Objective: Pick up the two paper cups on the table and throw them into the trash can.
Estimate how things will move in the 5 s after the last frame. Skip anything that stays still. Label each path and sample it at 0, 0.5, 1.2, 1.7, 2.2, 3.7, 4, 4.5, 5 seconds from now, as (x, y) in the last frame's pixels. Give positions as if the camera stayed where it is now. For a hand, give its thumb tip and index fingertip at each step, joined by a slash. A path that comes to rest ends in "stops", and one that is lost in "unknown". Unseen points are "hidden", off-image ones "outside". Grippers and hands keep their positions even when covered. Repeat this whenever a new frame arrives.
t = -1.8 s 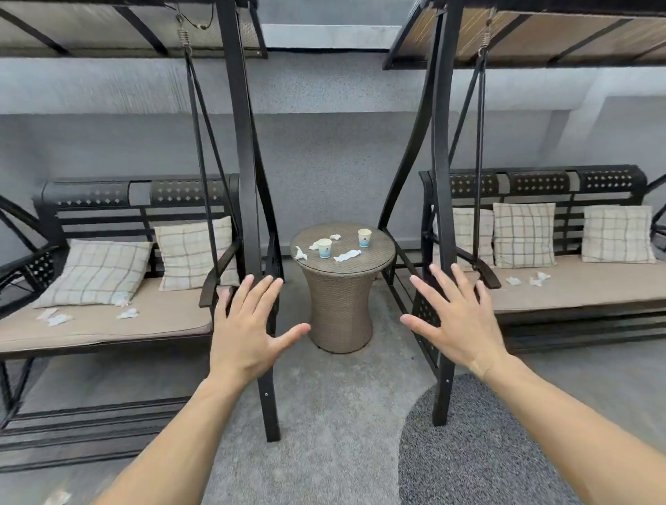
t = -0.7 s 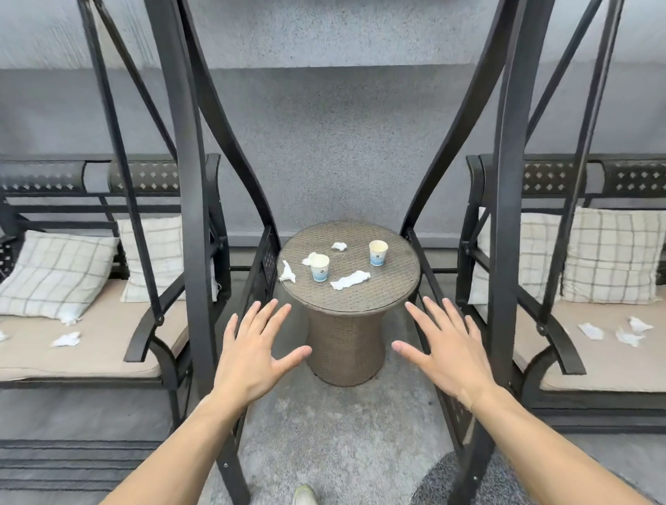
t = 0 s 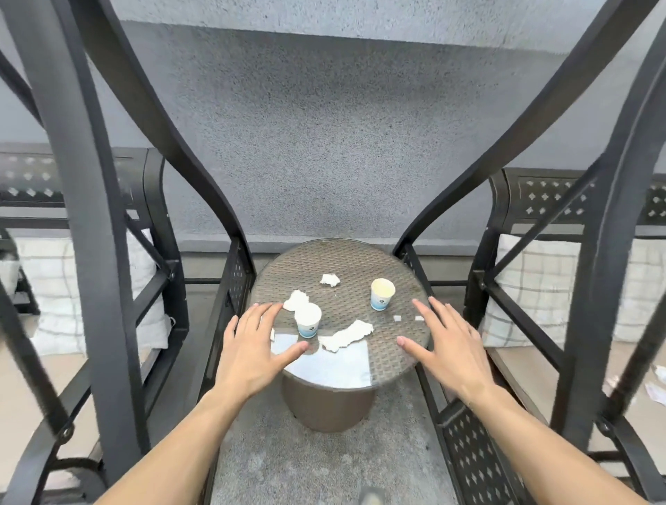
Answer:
paper cup with beige inside: (382, 294) (382, 294) (381, 292) (377, 296) (357, 275) hidden hidden hidden hidden
left hand: (304, 341)/(280, 301) (328, 301)/(306, 282) (324, 319)/(301, 296) (316, 323)/(300, 301) (317, 318)/(292, 300) unknown
right hand: (401, 336)/(418, 297) (393, 288)/(401, 263) (380, 297)/(384, 273) (375, 297)/(376, 276) (356, 279)/(351, 255) unknown

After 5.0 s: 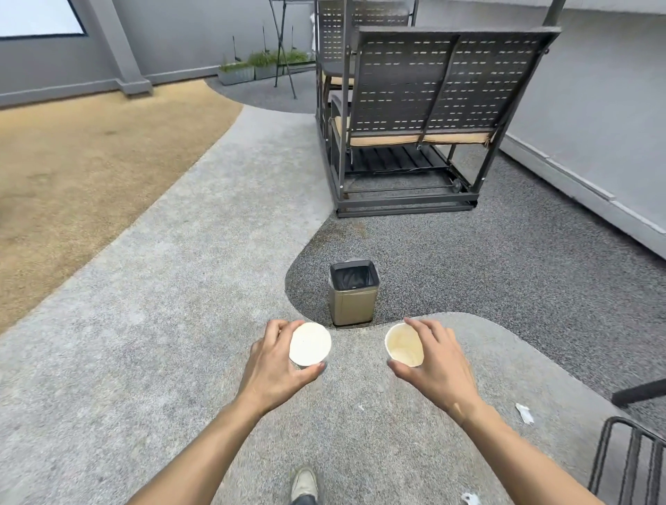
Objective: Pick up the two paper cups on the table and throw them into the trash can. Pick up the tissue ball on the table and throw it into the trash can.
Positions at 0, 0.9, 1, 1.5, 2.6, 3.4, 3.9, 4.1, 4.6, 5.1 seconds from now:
paper cup with white inside: (310, 345) (339, 206) (344, 195) (341, 205) (346, 276) hidden hidden hidden hidden hidden
paper cup with beige inside: (404, 346) (382, 195) (386, 184) (381, 196) (357, 273) (363, 201) hidden hidden hidden hidden
left hand: (326, 365)/(303, 321) (348, 213)/(335, 194) (353, 204)/(340, 186) (349, 211)/(337, 198) (347, 281)/(343, 270) (377, 191)/(372, 176) (402, 127)/(404, 106) (410, 127)/(418, 105) (470, 171)/(505, 147) (466, 335)/(563, 329)
right hand: (388, 363)/(404, 319) (375, 214)/(385, 199) (378, 204)/(387, 190) (374, 208)/(385, 201) (355, 281)/(360, 271) (388, 189)/(396, 179) (424, 130)/(441, 116) (434, 132)/(457, 120) (475, 188)/(526, 186) (424, 386)/(514, 481)

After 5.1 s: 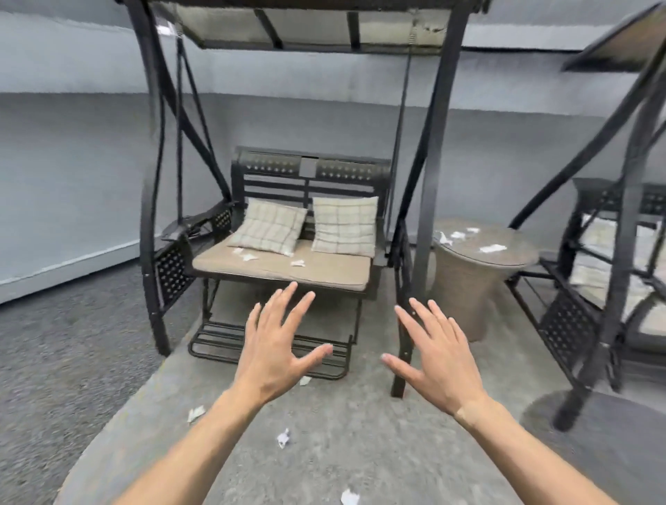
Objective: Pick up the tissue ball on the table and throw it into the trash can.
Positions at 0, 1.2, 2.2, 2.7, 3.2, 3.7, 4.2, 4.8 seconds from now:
left hand: (337, 345)/(320, 292) (482, 261)/(477, 235) (511, 221)/(503, 208) (489, 212)/(480, 205) (473, 220)/(464, 213) (462, 233)/(453, 228) (453, 239)/(445, 233) (447, 244)/(443, 242)
right hand: (396, 354)/(408, 307) (524, 279)/(539, 261) (547, 227)/(553, 219) (516, 217)/(521, 212) (502, 221)/(507, 220) (500, 230)/(504, 229) (493, 240)/(501, 240) (489, 249)/(492, 248)

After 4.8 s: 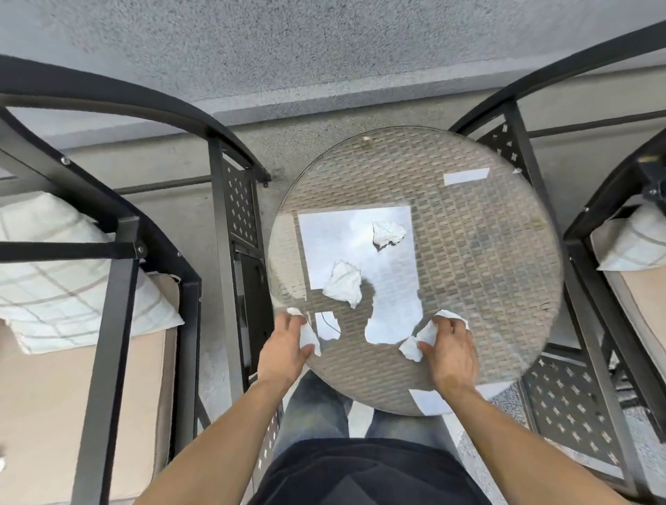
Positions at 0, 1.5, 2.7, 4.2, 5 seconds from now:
white tissue ball: (343, 283) (344, 292) (281, 428) outside outside
small white tissue ball: (388, 233) (387, 258) (377, 397) outside hidden
left hand: (310, 346)/(302, 325) (332, 292)/(334, 288) (277, 434)/(275, 419) outside unknown
right hand: (424, 344)/(435, 321) (399, 262)/(392, 254) (377, 382)/(366, 392) outside unknown

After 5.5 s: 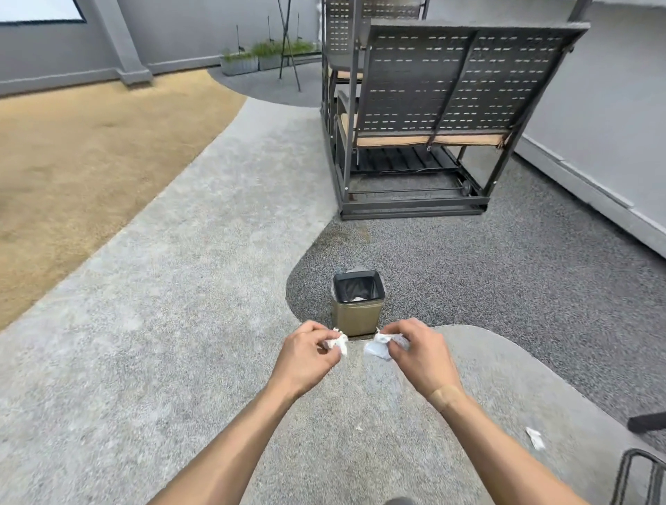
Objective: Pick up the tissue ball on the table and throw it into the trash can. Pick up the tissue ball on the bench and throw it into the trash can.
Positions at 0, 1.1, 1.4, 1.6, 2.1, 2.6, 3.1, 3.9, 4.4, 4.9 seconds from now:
white tissue ball: (337, 343) (371, 216) (358, 216) (351, 223) (347, 252) (354, 280) (355, 273) hidden hidden hidden
small white tissue ball: (383, 344) (392, 219) (384, 218) (375, 221) (368, 251) (367, 281) (366, 272) hidden hidden hidden
left hand: (339, 345)/(339, 336) (370, 217)/(371, 210) (358, 217)/(358, 212) (351, 223)/(351, 219) (345, 253)/(344, 251) (354, 281)/(350, 278) (353, 274)/(350, 273) (341, 170)/(326, 167) (290, 156)/(258, 143) (209, 239)/(140, 243)
right hand: (392, 344)/(382, 335) (395, 220)/(392, 215) (386, 218)/(385, 215) (376, 219)/(376, 218) (373, 250)/(371, 249) (374, 281)/(372, 279) (373, 273)/(373, 272) (351, 162)/(350, 156) (310, 143)/(296, 134) (221, 204)/(182, 194)

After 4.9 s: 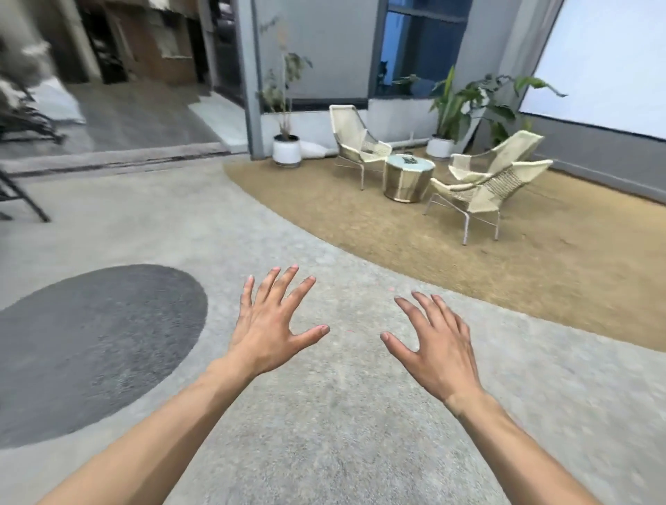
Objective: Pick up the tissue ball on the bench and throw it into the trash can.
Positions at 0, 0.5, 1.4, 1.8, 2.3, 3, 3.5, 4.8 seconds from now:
left hand: (314, 323)/(301, 273) (36, 317)/(7, 283) (1, 237)/outside outside outside outside outside outside
right hand: (375, 331)/(386, 295) (112, 294)/(126, 263) (66, 213)/(62, 197) (21, 208)/(16, 193) outside outside outside outside

